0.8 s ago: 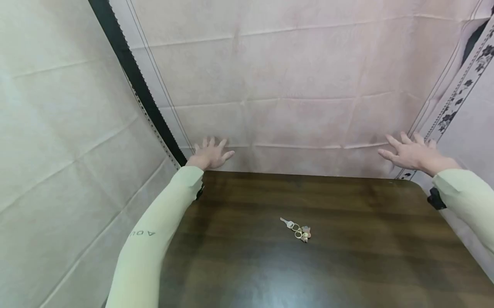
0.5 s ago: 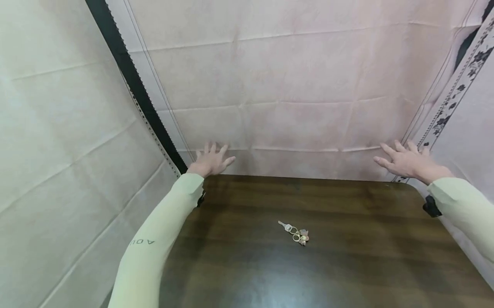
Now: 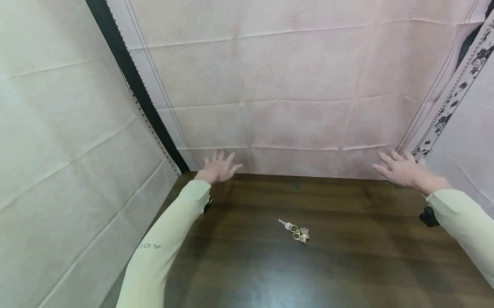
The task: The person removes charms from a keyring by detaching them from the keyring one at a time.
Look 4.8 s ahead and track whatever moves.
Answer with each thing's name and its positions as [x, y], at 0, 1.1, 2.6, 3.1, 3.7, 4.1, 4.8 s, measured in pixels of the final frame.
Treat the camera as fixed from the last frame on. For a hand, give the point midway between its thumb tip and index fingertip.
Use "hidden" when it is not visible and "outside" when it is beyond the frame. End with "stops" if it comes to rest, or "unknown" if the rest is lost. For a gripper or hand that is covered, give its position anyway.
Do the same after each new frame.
left hand: [236, 158] [261, 172] [285, 210] [291, 221] [293, 230] [291, 232] [288, 230]
right hand: [373, 159] [350, 176] [322, 204] [308, 212] [298, 229] stops

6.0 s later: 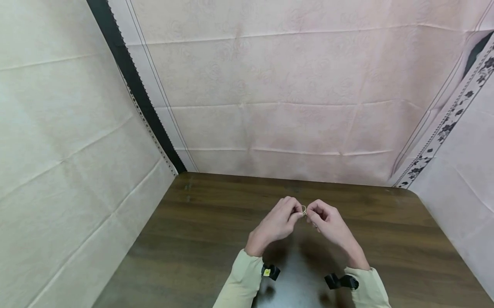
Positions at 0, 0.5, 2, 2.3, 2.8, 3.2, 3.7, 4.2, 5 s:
silver key on a ring: [303, 210] [305, 205] [305, 210] [306, 210] [308, 219] [306, 223] [305, 220] [301, 222] [304, 217]
pink charm with gold clasp: [310, 221] [309, 215] [323, 219] [325, 221] [324, 227] [323, 228] [321, 229] [318, 219] [325, 219]
left hand: [300, 215] [304, 211] [305, 216] [306, 213] stops

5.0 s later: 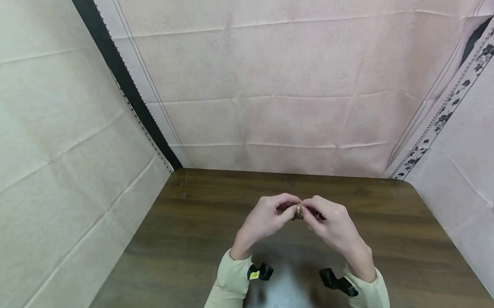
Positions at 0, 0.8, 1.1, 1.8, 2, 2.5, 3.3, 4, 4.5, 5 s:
silver key on a ring: [297, 214] [290, 221] [288, 218] [294, 213] [294, 217] [290, 213] [295, 218] stops
pink charm with gold clasp: [318, 216] [312, 218] [311, 219] [314, 224] [315, 223] [313, 218] [312, 222] [313, 225] stops
left hand: [299, 206] [293, 207] [288, 205] [295, 204] [296, 205] [289, 199] [293, 203] stops

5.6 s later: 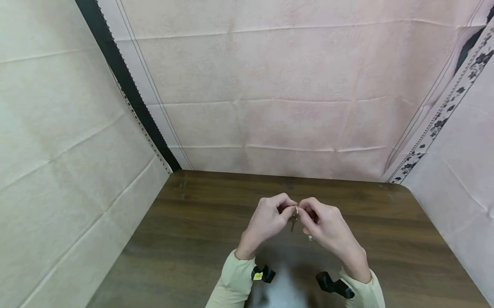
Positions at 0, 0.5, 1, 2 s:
silver key on a ring: [294, 219] [287, 208] [289, 207] [268, 214]
left hand: [294, 208] [284, 198] [286, 199] [267, 204]
right hand: [297, 211] [307, 209] [311, 208] [310, 212]

